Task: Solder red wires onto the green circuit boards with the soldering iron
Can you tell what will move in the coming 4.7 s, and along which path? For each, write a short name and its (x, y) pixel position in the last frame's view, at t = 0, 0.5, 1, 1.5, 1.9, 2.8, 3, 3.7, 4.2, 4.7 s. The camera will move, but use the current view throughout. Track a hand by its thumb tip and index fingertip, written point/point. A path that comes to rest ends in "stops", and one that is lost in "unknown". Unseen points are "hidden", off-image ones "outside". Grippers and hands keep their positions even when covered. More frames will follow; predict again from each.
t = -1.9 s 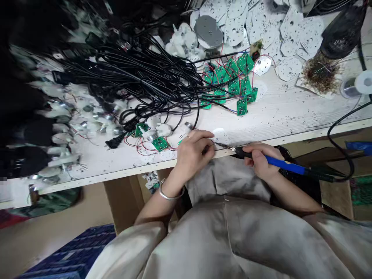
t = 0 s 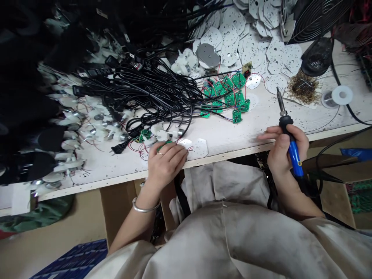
blue soldering iron: (291, 143) (262, 115) (270, 126) (257, 142) (241, 152) (245, 154) (238, 155) (267, 160) (270, 157) (273, 157)
green circuit board: (165, 145) (169, 147) (173, 149) stops
white LED disc: hidden hidden hidden (238, 134) (228, 137) (229, 137) (223, 140) stops
left hand: (184, 155)/(189, 152) (186, 151)/(187, 149) (214, 126)/(209, 113) (213, 125)/(207, 110) (207, 116)/(206, 117) (217, 146)/(220, 144) (212, 154)/(216, 153) (214, 146)/(218, 146) stops
right hand: (281, 137)/(285, 126) (258, 116)/(253, 104) (258, 128)/(262, 114) (246, 144)/(243, 135) (232, 150)/(226, 144) (236, 150)/(231, 143) (230, 151)/(222, 146) (258, 157)/(250, 145) (256, 148)/(247, 150) (260, 146)/(255, 148)

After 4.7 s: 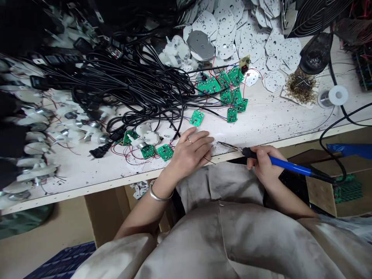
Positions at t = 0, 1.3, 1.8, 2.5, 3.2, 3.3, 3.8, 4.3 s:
blue soldering iron: (271, 160) (262, 159) (261, 160) (320, 146) (333, 129) (332, 134) (328, 131) (240, 166)
left hand: (209, 149)/(213, 150) (208, 147)/(211, 149) (208, 147)/(211, 149) (208, 147)/(212, 146) (209, 159)/(216, 157) (209, 158)/(216, 156) (209, 150)/(215, 147) (211, 150)/(212, 150)
right hand: (258, 150)/(252, 151) (246, 150)/(240, 151) (246, 151)/(240, 151) (320, 130)/(305, 129) (335, 110)/(321, 110) (337, 115)/(322, 116) (329, 114)/(317, 115) (226, 165)/(222, 157)

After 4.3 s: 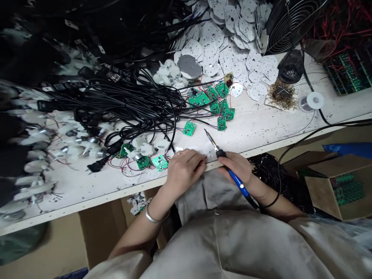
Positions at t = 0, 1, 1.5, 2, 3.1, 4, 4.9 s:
blue soldering iron: (231, 171) (249, 168) (255, 168) (231, 176) (228, 174) (231, 170) (255, 170)
right hand: (218, 171)/(214, 163) (238, 162)/(231, 161) (243, 162)/(235, 158) (220, 170)/(215, 163) (220, 165)/(216, 159) (220, 164)/(221, 153) (243, 165)/(235, 162)

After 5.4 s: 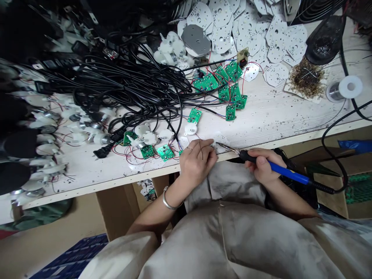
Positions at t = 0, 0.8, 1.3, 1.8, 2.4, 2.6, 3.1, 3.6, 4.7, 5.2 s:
blue soldering iron: (271, 166) (241, 166) (243, 166) (242, 167) (242, 165) (243, 165) (256, 164) (269, 163) (283, 160) (268, 130)
green circuit board: (181, 153) (186, 154) (189, 156) hidden hidden hidden hidden hidden hidden (167, 159)
small motor with white plastic mount: (191, 129) (191, 129) (191, 129) (191, 129) (191, 129) (191, 129) (191, 129) (191, 129) (191, 129) (166, 144)
left hand: (212, 149)/(215, 151) (206, 161)/(209, 159) (187, 157)/(197, 150) (211, 153)/(215, 150) (216, 148)/(218, 150) (215, 147)/(216, 151) (214, 148)/(215, 152) (214, 148)/(215, 151) (207, 150)/(211, 145) (161, 156)/(166, 153)
right hand: (256, 159)/(244, 155) (229, 163)/(227, 152) stops

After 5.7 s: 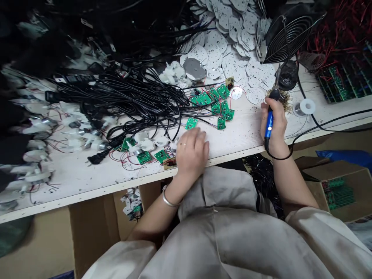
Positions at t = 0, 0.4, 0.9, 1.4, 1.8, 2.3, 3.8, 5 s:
blue soldering iron: (270, 116) (262, 111) (265, 124) (264, 142) (218, 154) (239, 156) (242, 150) (278, 150)
green circuit board: (191, 123) (183, 135) hidden hidden hidden hidden hidden hidden
white LED disc: hidden hidden (256, 125) (249, 128) (208, 141) stops
left hand: (206, 144)/(206, 134) (195, 138)/(187, 129) (194, 138)/(199, 139) (197, 137)/(198, 139) (197, 140)/(197, 144) (199, 139)/(199, 142) (197, 143)/(201, 145) (197, 142)/(202, 144)
right hand: (264, 110)/(263, 98) (253, 110)/(255, 98) (253, 127)/(255, 111) (252, 135)/(251, 128) (210, 151)/(208, 144) (226, 154)/(225, 143) (226, 144)/(222, 143) (267, 139)/(263, 136)

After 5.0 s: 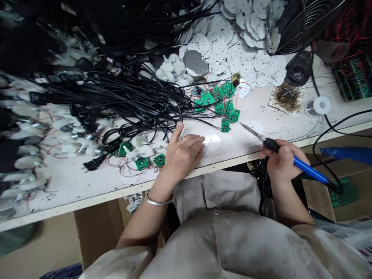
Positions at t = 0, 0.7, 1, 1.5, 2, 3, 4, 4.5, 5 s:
blue soldering iron: (291, 158) (310, 142) (309, 141) (249, 161) (245, 157) (231, 169) (229, 172) (228, 170) (233, 168)
small motor with white plastic mount: hidden hidden hidden hidden hidden hidden (37, 160) (187, 125) (198, 131)
left hand: (200, 147)/(204, 148) (203, 143)/(205, 142) (204, 143)/(205, 141) (200, 143)/(203, 144) (201, 143)/(203, 144) (199, 151)/(200, 151) (7, 160)/(17, 164) (176, 134)/(179, 139) (205, 150)/(206, 153)
right hand: (277, 145)/(272, 141) (304, 127)/(300, 123) (308, 127)/(304, 124) (234, 153)/(230, 150) (230, 152)/(225, 149) (223, 160)/(216, 154) (220, 163)/(212, 162) (220, 161)/(210, 160) (223, 162)/(218, 153)

